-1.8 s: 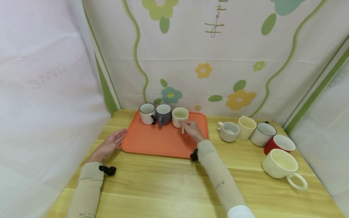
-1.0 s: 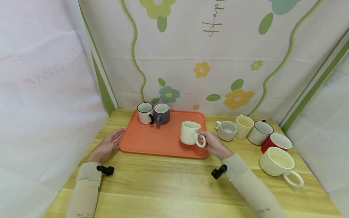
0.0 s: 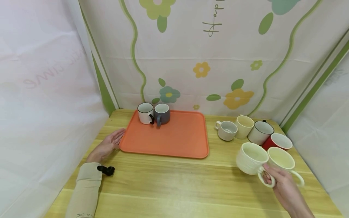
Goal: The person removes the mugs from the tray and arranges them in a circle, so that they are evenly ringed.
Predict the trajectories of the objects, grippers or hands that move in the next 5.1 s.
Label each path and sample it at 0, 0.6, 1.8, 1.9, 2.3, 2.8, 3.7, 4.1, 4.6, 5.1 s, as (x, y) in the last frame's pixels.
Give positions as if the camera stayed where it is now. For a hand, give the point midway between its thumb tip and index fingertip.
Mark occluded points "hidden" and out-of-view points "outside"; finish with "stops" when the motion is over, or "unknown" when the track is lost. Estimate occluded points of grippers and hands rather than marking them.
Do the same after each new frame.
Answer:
cream mug with large loop handle: (252, 159) (257, 166) stops
dark gray mug with white interior: (162, 114) (162, 114) (162, 114) (162, 114) (162, 114) (162, 114) (162, 113) (161, 120) (171, 132) (202, 138)
right hand: (268, 173) (267, 181) (252, 158) (238, 153) (188, 138) (166, 128) (157, 120) (159, 126) (174, 133) (204, 144)

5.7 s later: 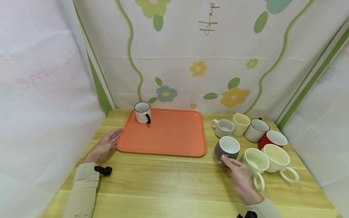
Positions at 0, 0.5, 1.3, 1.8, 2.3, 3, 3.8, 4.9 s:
white mug with black rim and handle: (142, 113) (142, 113) (142, 113) (142, 113) (142, 113) (142, 113) (145, 121) (191, 128)
right hand: (223, 158) (225, 160) (225, 160) (225, 155) (181, 129) (148, 119) (142, 131) (182, 136)

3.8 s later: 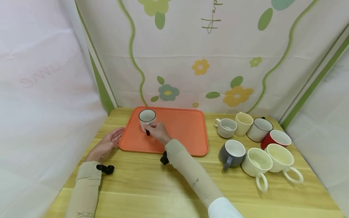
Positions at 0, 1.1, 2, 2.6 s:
white mug with black rim and handle: (147, 120) (193, 127) (219, 133) (220, 134)
right hand: (144, 130) (184, 135) (206, 137) (207, 137)

